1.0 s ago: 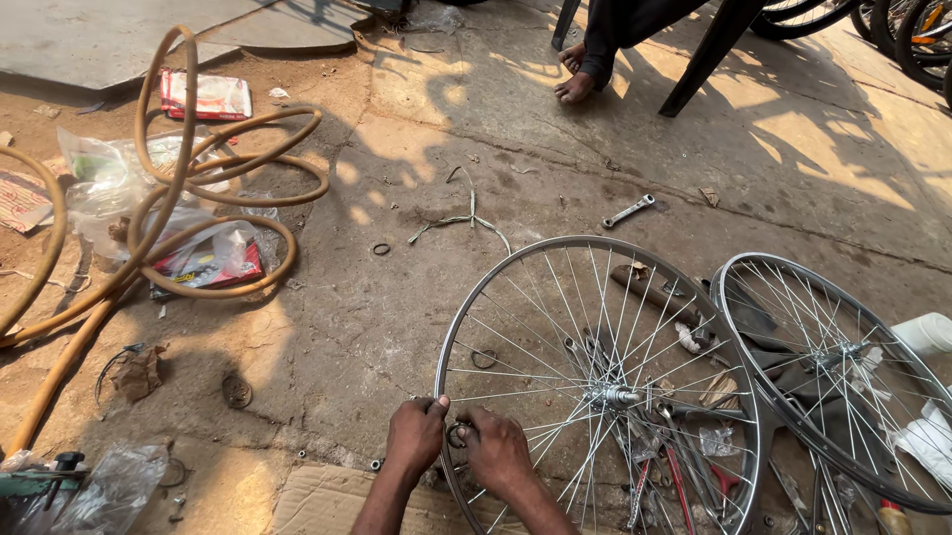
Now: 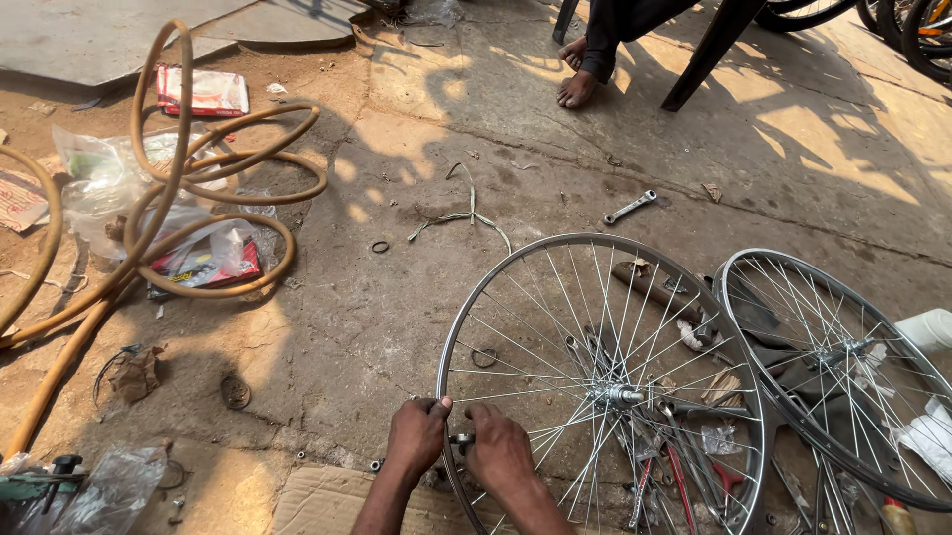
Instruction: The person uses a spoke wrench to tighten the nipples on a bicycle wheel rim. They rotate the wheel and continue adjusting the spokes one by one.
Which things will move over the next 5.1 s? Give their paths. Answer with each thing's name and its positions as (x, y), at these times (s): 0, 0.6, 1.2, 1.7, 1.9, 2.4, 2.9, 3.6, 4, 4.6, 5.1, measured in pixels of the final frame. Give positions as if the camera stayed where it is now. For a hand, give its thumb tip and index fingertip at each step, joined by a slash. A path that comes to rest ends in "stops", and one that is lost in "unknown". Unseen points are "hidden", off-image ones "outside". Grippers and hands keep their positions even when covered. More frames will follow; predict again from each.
silver spoked bicycle wheel: (604, 394) (605, 394) (606, 396) (606, 397) (605, 394) (593, 377) (579, 363) (594, 392) stops
small round metal spoke wrench: (461, 438) (463, 435) (462, 438) (464, 436) (458, 438) (472, 407) (461, 425) (462, 459) (461, 457) (468, 456) (461, 456)
left hand: (447, 397)/(444, 416) (446, 398)/(445, 426) (447, 401)/(442, 420) (448, 398)/(442, 419) (447, 396)/(442, 419) (425, 402)/(412, 394) (399, 423)/(395, 416) (442, 482)/(437, 484) (442, 479)/(430, 467) (448, 482)/(442, 478) (451, 486)/(443, 482)
right hand: (487, 441)/(476, 413) (464, 454)/(465, 440) (466, 447)/(465, 442) (461, 447)/(460, 437) (488, 441)/(475, 428) (486, 409)/(479, 416) (477, 417)/(471, 419) (466, 466)/(471, 453) (463, 462)/(466, 455) (472, 464)/(474, 454) (459, 464)/(466, 455)

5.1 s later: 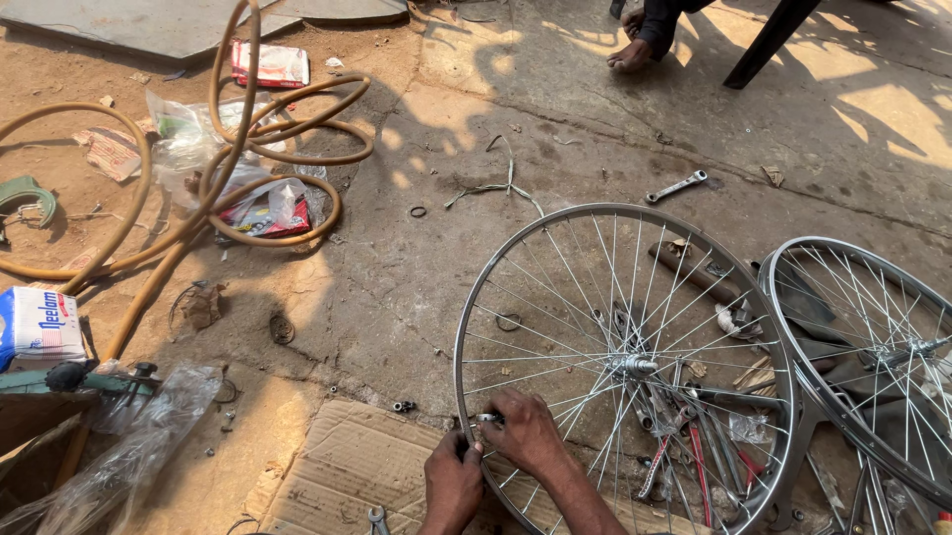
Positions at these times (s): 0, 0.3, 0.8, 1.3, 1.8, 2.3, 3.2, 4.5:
small round metal spoke wrench: (488, 419) (484, 419) (504, 412) (485, 426) (482, 426) (471, 429) (476, 429) (495, 389)
left hand: (477, 446)/(470, 442) (482, 453)/(474, 450) (482, 437)/(468, 429) (480, 446)/(465, 427) (475, 452)/(461, 430) (469, 449)/(460, 431) (471, 454)/(462, 435) (457, 400)/(450, 389)
right hand: (486, 426)/(493, 419) (484, 425)/(488, 420) (505, 419)/(508, 411) (480, 434)/(482, 428) (483, 441)/(480, 428) (500, 425)/(491, 416) (478, 450)/(486, 440) (494, 402)/(497, 389)

